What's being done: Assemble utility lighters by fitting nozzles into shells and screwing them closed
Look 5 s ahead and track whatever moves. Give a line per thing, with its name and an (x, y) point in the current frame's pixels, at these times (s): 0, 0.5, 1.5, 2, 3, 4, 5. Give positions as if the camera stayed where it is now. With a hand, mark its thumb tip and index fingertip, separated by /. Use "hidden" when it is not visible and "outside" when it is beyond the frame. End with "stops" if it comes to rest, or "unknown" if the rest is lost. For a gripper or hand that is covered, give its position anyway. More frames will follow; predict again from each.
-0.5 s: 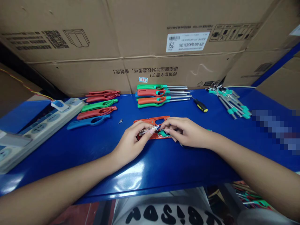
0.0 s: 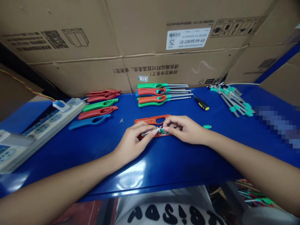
right hand: (163, 130)/(165, 131) (164, 131)/(163, 133) (164, 129)/(163, 132) (163, 130)/(163, 133) (161, 130)/(164, 132) (159, 126)/(164, 129) (166, 118)/(166, 124)

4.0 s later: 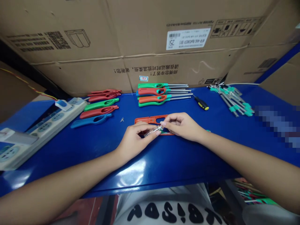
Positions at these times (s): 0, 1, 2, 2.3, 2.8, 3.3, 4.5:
left hand: (159, 132)/(161, 129) (156, 133)/(155, 130) (153, 136)/(156, 131) stops
right hand: (159, 125)/(163, 128) (165, 118)/(165, 123) (164, 128)/(160, 128) (165, 134)/(160, 135) (166, 133)/(160, 135) (167, 139)/(159, 136) (164, 134)/(159, 133)

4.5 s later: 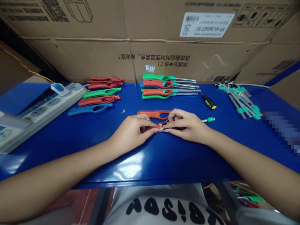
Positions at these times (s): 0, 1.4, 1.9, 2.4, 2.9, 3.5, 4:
orange lighter body with metal nozzle: (161, 128) (168, 127) stops
orange shell cover half: (155, 114) (155, 114) (155, 114) (155, 114) (159, 113) (166, 111) (165, 111)
small gas tank with white valve: (152, 128) (158, 129) (157, 125) (157, 125) hidden hidden hidden
left hand: (158, 129)/(160, 129) (158, 133)/(166, 126) (157, 133)/(169, 130) stops
right hand: (168, 131)/(163, 128) (179, 130)/(175, 128) (177, 127)/(176, 128) (177, 127)/(174, 127) (177, 118)/(173, 117) (180, 123)/(178, 120) (180, 127)/(179, 130)

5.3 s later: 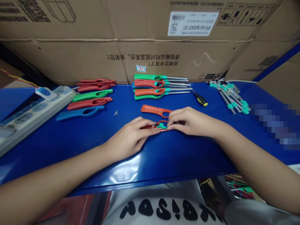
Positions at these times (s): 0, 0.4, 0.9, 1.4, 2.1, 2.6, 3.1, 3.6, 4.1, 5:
orange shell cover half: (157, 111) (157, 111) (157, 111) (157, 111) (157, 111) (159, 112) (157, 118) (156, 125) stops
left hand: (150, 133)/(163, 132) (151, 133)/(163, 132) (150, 133)/(164, 131) (151, 133)/(163, 131) (150, 132)/(163, 131) (152, 130)/(155, 121) (148, 124)/(153, 115) (149, 131)/(151, 125) (149, 132)/(151, 126) (147, 130)/(151, 122)
right hand: (168, 128)/(169, 132) (169, 129)/(169, 132) (169, 128)/(169, 131) (169, 127)/(169, 131) (169, 127)/(169, 131) (175, 118)/(171, 117) (166, 114)/(165, 114) (165, 131)/(160, 122) (166, 131)/(160, 121) (167, 129)/(163, 122)

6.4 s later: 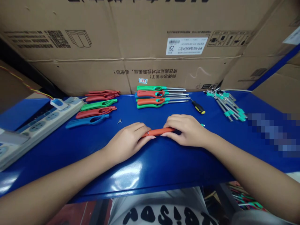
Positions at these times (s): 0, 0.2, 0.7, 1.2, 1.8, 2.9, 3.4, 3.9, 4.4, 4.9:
orange lighter body with metal nozzle: (158, 132) (158, 132) (155, 135) (154, 131) (157, 131) (151, 123) (157, 130) (154, 130) (152, 135) (152, 134)
orange shell cover half: (158, 131) (157, 131) (154, 134) (154, 130) (157, 131) (150, 123) (156, 130) (153, 130) (151, 134) (152, 133)
green nozzle collar: hidden hidden hidden hidden hidden (183, 111) (169, 127) (169, 125) (167, 131) (167, 130)
left hand: (153, 138)/(151, 136) (153, 139)/(155, 128) (155, 143)/(159, 132) (152, 138)/(154, 130) (153, 138)/(154, 133) (148, 129)/(149, 124) (149, 133)/(157, 126) (150, 135)/(155, 126) (152, 139)/(158, 136) (149, 138)/(156, 130)
right hand: (163, 135)/(166, 131) (165, 128)/(171, 130) (166, 137)/(158, 133) (169, 130)/(164, 126) (164, 134)/(165, 131) (182, 114)/(181, 111) (167, 130)/(163, 129) (170, 127)/(166, 125) (170, 131)/(166, 131) (167, 132)/(165, 131)

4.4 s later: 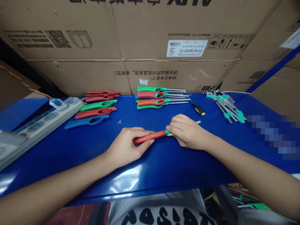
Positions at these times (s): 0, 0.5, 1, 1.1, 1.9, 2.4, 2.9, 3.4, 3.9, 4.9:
orange lighter body with metal nozzle: (152, 136) (152, 135) (159, 129) (158, 130) (163, 132) (156, 138) (161, 136) (164, 135) stops
orange shell cover half: (151, 136) (152, 134) (158, 128) (157, 129) (162, 131) (156, 139) (160, 135) (163, 134) stops
green nozzle collar: (167, 132) (167, 131) (177, 124) (177, 125) (180, 127) stops
black and yellow screwdriver: (198, 109) (198, 109) (198, 109) (198, 109) (191, 92) (141, 120) (155, 106) (179, 107) (179, 111) (180, 112)
small silver screw: (120, 122) (120, 122) (120, 122) (120, 122) (120, 122) (120, 122) (128, 111) (147, 117) (147, 123) (150, 126)
left hand: (152, 140)/(158, 137) (149, 140)/(156, 131) (148, 135)/(150, 126) (148, 135)/(150, 127) (150, 138)/(153, 131) (152, 144)/(155, 138) (155, 142)/(158, 133) (143, 119)/(150, 121) (144, 124)/(149, 124) (150, 124)/(150, 128)
right hand: (170, 132)/(166, 132) (167, 133)/(165, 132) (177, 127)/(178, 125) (175, 128)/(178, 125) (189, 91)/(184, 92) (136, 119)/(134, 120) (157, 101)/(153, 104) (185, 100)/(180, 105) (183, 103)/(179, 108) (184, 103)/(179, 109)

